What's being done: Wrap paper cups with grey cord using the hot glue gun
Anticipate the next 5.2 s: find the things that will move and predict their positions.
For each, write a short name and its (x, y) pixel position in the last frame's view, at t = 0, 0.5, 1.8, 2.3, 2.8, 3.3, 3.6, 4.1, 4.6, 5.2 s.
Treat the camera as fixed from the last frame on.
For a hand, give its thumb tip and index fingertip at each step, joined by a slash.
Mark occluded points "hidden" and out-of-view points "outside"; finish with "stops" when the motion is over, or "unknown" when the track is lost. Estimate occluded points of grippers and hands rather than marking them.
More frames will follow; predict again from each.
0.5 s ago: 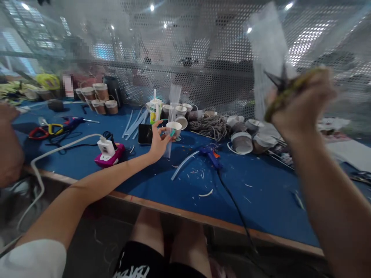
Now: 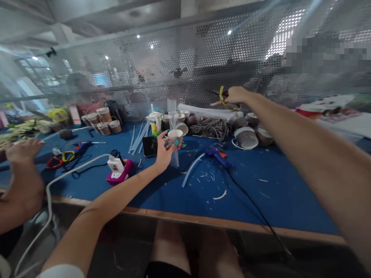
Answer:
yellow and red handled scissors: (221, 95) (236, 143) (238, 155) stops
translucent ribbon strip: (173, 131) (177, 138) (229, 158) (210, 154) (228, 150) (220, 153) (211, 148) (213, 147) (178, 181) (178, 181)
paper cup wrapped in grey cord: (175, 138) (175, 138) (172, 139) (189, 147) (196, 141) (191, 148) (180, 146) (174, 145) (172, 140) (184, 151)
left hand: (185, 146)/(171, 135) (187, 148)/(180, 144) (183, 146)/(173, 141) (196, 155)/(188, 152) (176, 140)/(176, 146) (189, 153)/(185, 147) (194, 156)/(188, 150) (188, 155)/(179, 145) (174, 142)/(181, 143) (187, 156)/(189, 152)
right hand: (222, 96)/(240, 103) (241, 147)/(245, 146) (211, 144)/(221, 152) (193, 163)/(199, 159) (204, 148)/(206, 150) (200, 155)/(209, 159) (202, 161)/(211, 162) (212, 143)/(212, 148) (213, 147)/(222, 153) (224, 166)/(227, 158)

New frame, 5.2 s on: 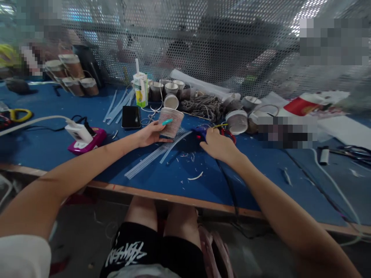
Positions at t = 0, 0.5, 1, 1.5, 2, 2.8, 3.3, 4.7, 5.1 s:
blue hot glue gun: (203, 133) (233, 112) (218, 131) (215, 131) stops
left hand: (172, 129)/(177, 125) (177, 133)/(176, 126) (182, 138)/(180, 130) stops
right hand: (210, 145)/(214, 138) (228, 117)/(231, 120) (202, 137)/(211, 147) (201, 139)/(209, 146) (203, 141)/(210, 145) (207, 144)/(213, 150) (205, 146)/(213, 153) (205, 143)/(212, 149) (206, 146)/(215, 155)

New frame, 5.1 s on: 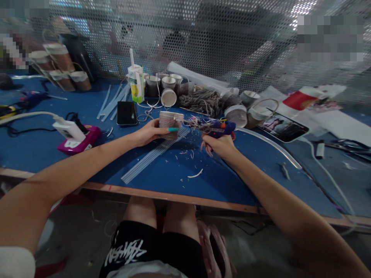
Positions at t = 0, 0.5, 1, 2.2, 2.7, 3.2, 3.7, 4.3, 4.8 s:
paper cup wrapped in grey cord: (171, 124) (173, 127) (173, 128) (174, 130) (174, 129) (174, 130) (175, 130) (172, 126) (160, 114)
blue hot glue gun: (214, 127) (214, 127) (216, 125) (215, 126) (216, 127) (211, 128) (223, 124) (219, 126) (282, 109)
left hand: (179, 134)/(179, 126) (180, 137)/(181, 129) (179, 139)/(181, 130) (178, 138)/(184, 135) (175, 134)/(184, 135) (179, 139)/(184, 137) (179, 139)/(185, 135) (173, 133)/(183, 131) (174, 125)/(164, 112)
right hand: (206, 142)/(215, 151) (200, 137)/(211, 151) (200, 136)/(212, 151) (199, 135)/(207, 149) (199, 139)/(210, 153) (198, 137)/(207, 148) (203, 129)/(210, 142) (204, 137)/(216, 149) (258, 114)/(264, 122)

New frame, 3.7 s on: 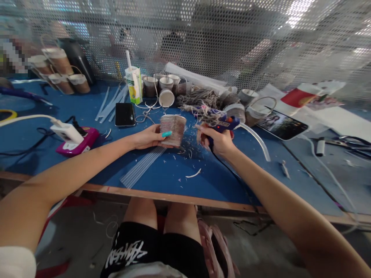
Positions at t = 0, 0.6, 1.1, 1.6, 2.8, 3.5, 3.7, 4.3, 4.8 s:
translucent ribbon strip: (153, 157) (153, 157) (153, 157) (153, 157) (153, 157) (157, 157) (168, 157) (215, 59) (199, 130)
paper cup wrapped in grey cord: (172, 130) (169, 126) (158, 114) (152, 110) (143, 103) (153, 107) (154, 108) (170, 122) (168, 123)
blue hot glue gun: (219, 124) (215, 126) (278, 107) (254, 154) (246, 148) stops
left hand: (177, 139)/(183, 135) (170, 133)/(181, 131) (171, 125)/(162, 113) (167, 118)/(152, 103) (153, 105)/(144, 104) (162, 113)/(156, 107) (165, 115)/(156, 108) (172, 140)/(172, 112) (171, 144)/(168, 124)
right hand: (201, 129)/(208, 141) (201, 136)/(214, 149) (255, 113)/(261, 121) (255, 161)/(262, 167) (288, 97)/(289, 105) (157, 169)/(160, 150) (169, 167)/(174, 158) (237, 82)/(217, 78) (191, 133)/(200, 139)

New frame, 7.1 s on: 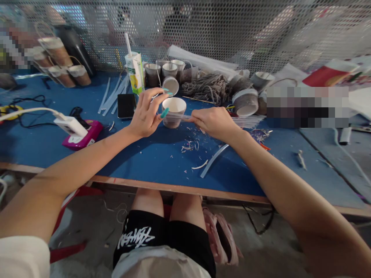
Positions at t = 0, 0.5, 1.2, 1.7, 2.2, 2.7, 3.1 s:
left hand: (169, 122)/(174, 98) (175, 130)/(184, 109) (177, 131)/(179, 116) (179, 114)/(177, 119) (177, 113)/(181, 116) (180, 118)/(180, 118) (179, 116)/(178, 118)

